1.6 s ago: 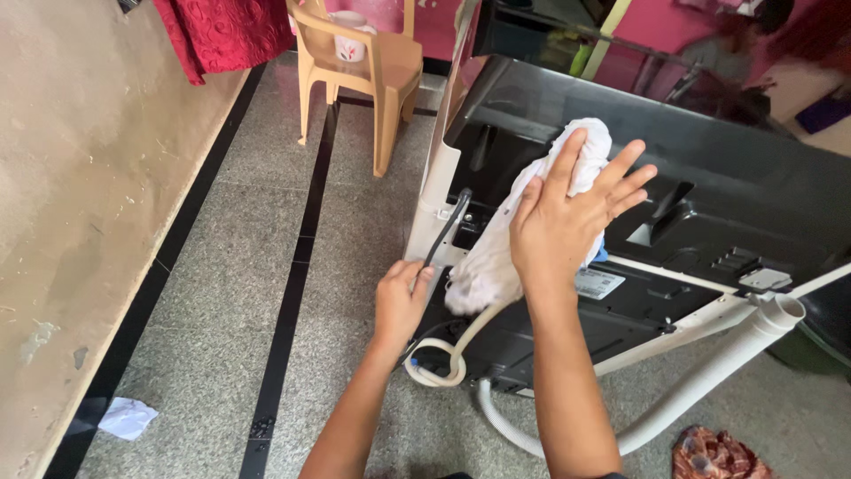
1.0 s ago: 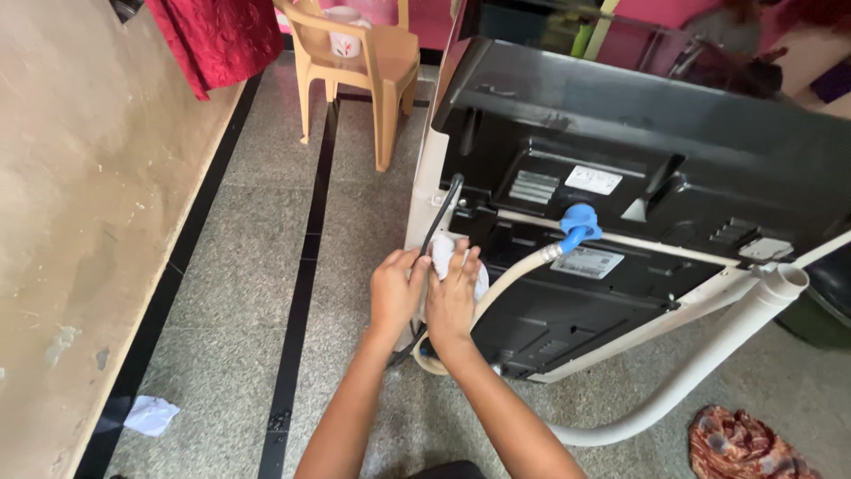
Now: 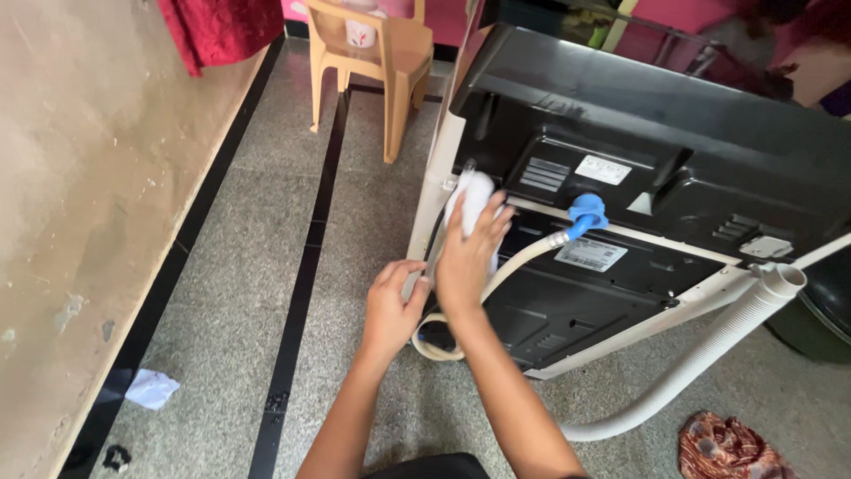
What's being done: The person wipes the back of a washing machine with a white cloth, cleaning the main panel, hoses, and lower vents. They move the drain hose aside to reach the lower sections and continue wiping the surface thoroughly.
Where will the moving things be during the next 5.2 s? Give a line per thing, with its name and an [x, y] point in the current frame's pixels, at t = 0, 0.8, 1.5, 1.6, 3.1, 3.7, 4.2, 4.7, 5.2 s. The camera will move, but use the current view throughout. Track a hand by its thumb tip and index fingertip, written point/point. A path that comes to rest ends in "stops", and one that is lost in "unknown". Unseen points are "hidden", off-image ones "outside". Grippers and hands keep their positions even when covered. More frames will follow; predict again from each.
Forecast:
white cloth: [469, 202] [465, 199] [599, 238] [566, 278] [775, 242] [731, 291] [795, 274] [786, 294] [770, 302]
cream inlet hose with blue connector: [495, 282] [495, 282] [517, 262] [517, 267] [511, 258] [513, 255] [515, 256] [510, 253] [507, 249]
left hand: [422, 279]/[421, 265] [436, 285]/[436, 270] [545, 259]/[535, 214] [544, 256]/[538, 216] [526, 250]/[532, 221] [530, 249]/[533, 222] [528, 250]/[531, 225] [518, 245]/[521, 223] [515, 245]/[521, 218]
right hand: [460, 237]/[461, 195] [450, 240]/[450, 192] [587, 259]/[593, 232] [565, 293]/[565, 270] [737, 250]/[791, 232] [800, 289]/[827, 289] [790, 275]/[792, 272] [813, 278]/[814, 255] [828, 288]/[807, 269]

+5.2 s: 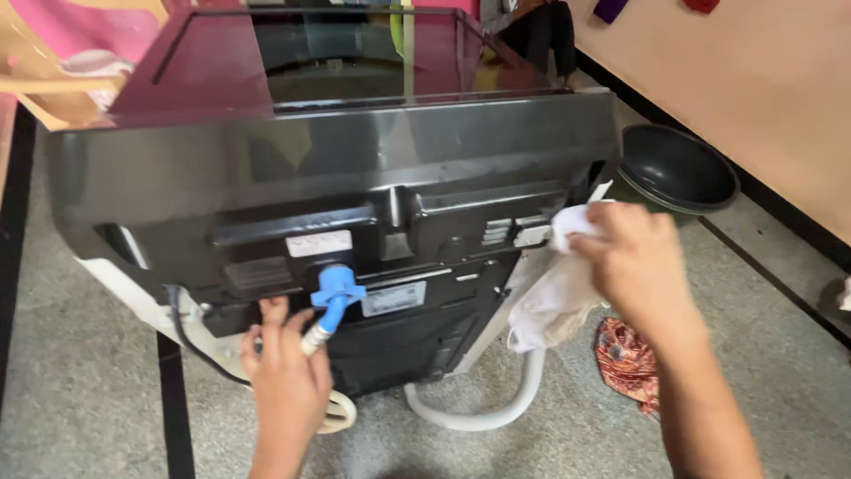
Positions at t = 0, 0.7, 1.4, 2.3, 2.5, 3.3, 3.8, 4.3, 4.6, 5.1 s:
white cloth: [558, 282] [525, 286] [490, 310] [477, 290] [407, 317] [345, 315] [350, 317] [337, 312] [356, 313] [403, 323]
cream inlet hose with blue connector: [306, 357] [315, 365] [322, 359] [324, 358] [325, 360] [323, 386] [321, 389] [308, 394] [318, 390] [317, 392]
left hand: [316, 343]/[306, 314] [329, 349]/[317, 324] [332, 344]/[327, 317] [333, 344]/[327, 320] [336, 345]/[322, 331] [333, 415]/[302, 381] [321, 405]/[295, 376] [312, 409]/[290, 382] [298, 416]/[277, 391] [273, 439]/[252, 414]
right hand: [593, 247]/[571, 238] [469, 292]/[488, 276] [445, 366]/[445, 350] [434, 297]/[466, 285] [349, 336]/[355, 331] [334, 355]/[331, 348] [337, 357]/[334, 341] [323, 342]/[328, 332] [332, 329]/[339, 332] [352, 322]/[353, 305]

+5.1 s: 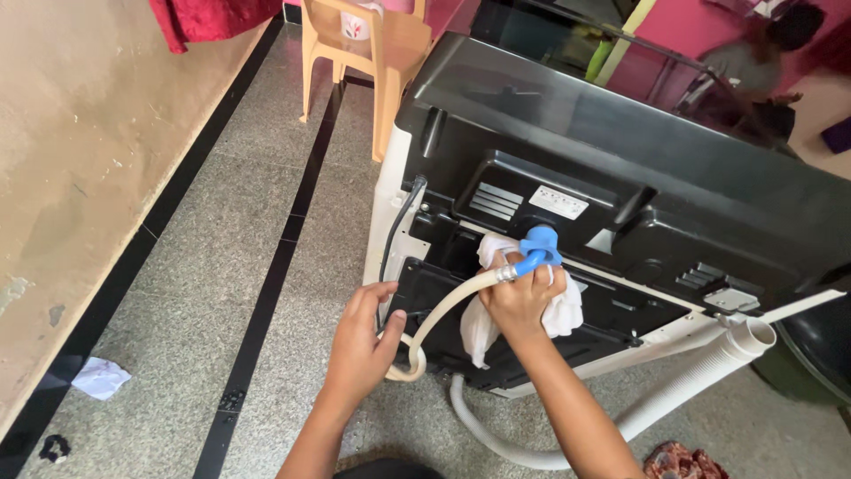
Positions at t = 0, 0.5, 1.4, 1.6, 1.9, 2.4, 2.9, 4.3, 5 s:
white cloth: [532, 293] [512, 281] [645, 318] [560, 324] [567, 317] [571, 310] [575, 379] [729, 308] [695, 403]
cream inlet hose with blue connector: [439, 309] [439, 309] [439, 309] [450, 292] [443, 286] [396, 274] [396, 278] [419, 275] [449, 308]
left hand: [401, 313]/[393, 285] [409, 315]/[403, 285] [424, 323]/[413, 287] [466, 308]/[450, 263] [449, 295]/[450, 272] [410, 276]/[414, 264] [412, 281]/[409, 262] [431, 283]/[430, 273] [657, 450]/[658, 347]
right hand: [488, 267]/[499, 254] [472, 260]/[484, 242] [620, 314]/[659, 307] [501, 279]/[508, 274] [615, 306]/[636, 296] [571, 302]/[589, 292] [558, 349]/[567, 331] [691, 323]/[707, 315] [736, 406]/[728, 368]

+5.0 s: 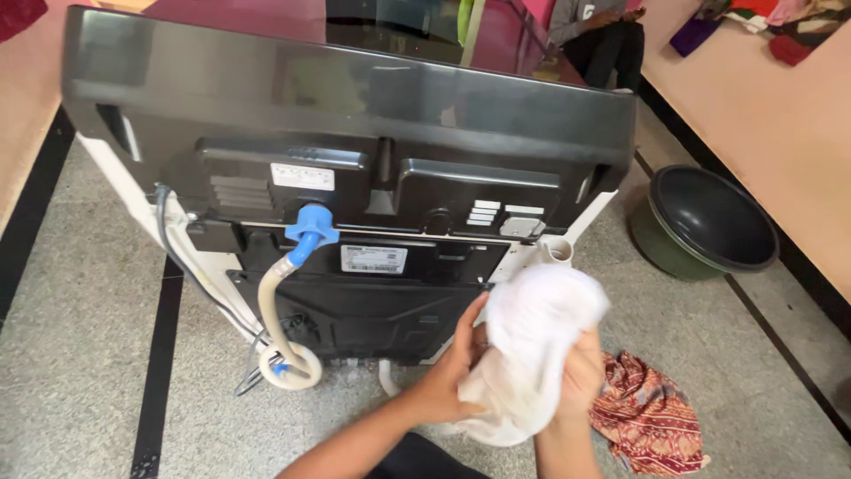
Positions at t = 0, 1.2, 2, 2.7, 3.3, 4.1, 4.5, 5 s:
white cloth: [529, 346] [523, 149] [140, 222] [118, 284] [419, 178] [373, 235] [382, 213] [406, 319]
left hand: [495, 407]/[483, 304] [369, 407]/[403, 354] [284, 452]/[326, 407] outside/[287, 434] [322, 427]/[348, 390] [314, 425]/[341, 390] [318, 409]/[336, 376] [410, 383]/[407, 361]
right hand: [570, 335]/[559, 300] [457, 175]/[509, 119] [75, 253]/[56, 218] [109, 334]/[53, 353] [395, 220]/[375, 190] [354, 242]/[397, 169] [361, 245]/[401, 174] [403, 320]/[397, 273]

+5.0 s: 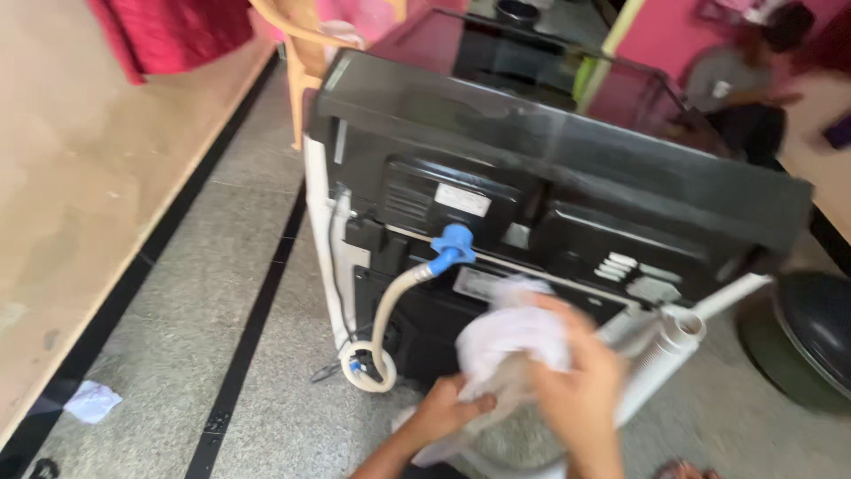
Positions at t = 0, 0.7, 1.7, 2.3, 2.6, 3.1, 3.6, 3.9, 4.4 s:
white cloth: [512, 343] [492, 280] [464, 269] [579, 257] [537, 294] [584, 251] [555, 300] [479, 340] [509, 376]
left hand: [488, 405]/[488, 384] [368, 270]/[336, 218] [340, 240]/[309, 193] [575, 289]/[584, 239] [542, 322]/[551, 286] [594, 306]/[608, 258] [569, 325]/[576, 293] [489, 359]/[488, 334] [495, 405]/[514, 378]
right hand: [531, 342]/[537, 298] [695, 348]/[705, 337] [636, 323]/[664, 299] [615, 241]/[652, 209] [566, 294]/[600, 273] [639, 257]/[700, 237] [599, 299]/[639, 278] [501, 344]/[509, 319] [506, 387]/[553, 347]

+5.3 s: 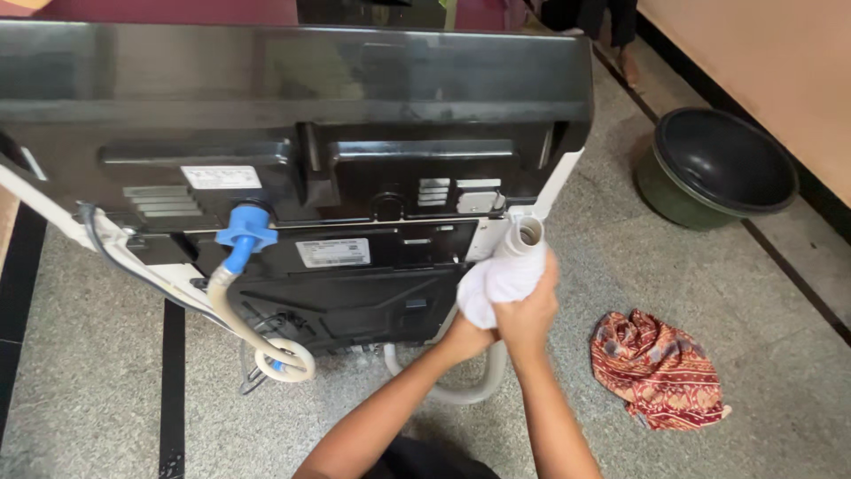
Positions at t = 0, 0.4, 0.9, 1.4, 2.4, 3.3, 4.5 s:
white cloth: [500, 282] [501, 287] [501, 306] [518, 238] [501, 252] [433, 425] [410, 434]
white corrugated drain hose: [495, 357] [507, 338] [504, 354] [501, 368] [475, 367] [430, 472] outside
left hand: [506, 324]/[497, 279] [498, 355]/[485, 320] [512, 328]/[493, 299] [549, 313]/[519, 275] [496, 305]/[461, 284] [448, 396]/[440, 371] [417, 435]/[372, 422]
right hand: [491, 280]/[539, 252] [483, 294]/[541, 251] [478, 302]/[529, 256] [487, 221]/[542, 189] [507, 241]/[546, 221] [428, 432]/[418, 367] [414, 439]/[410, 363]

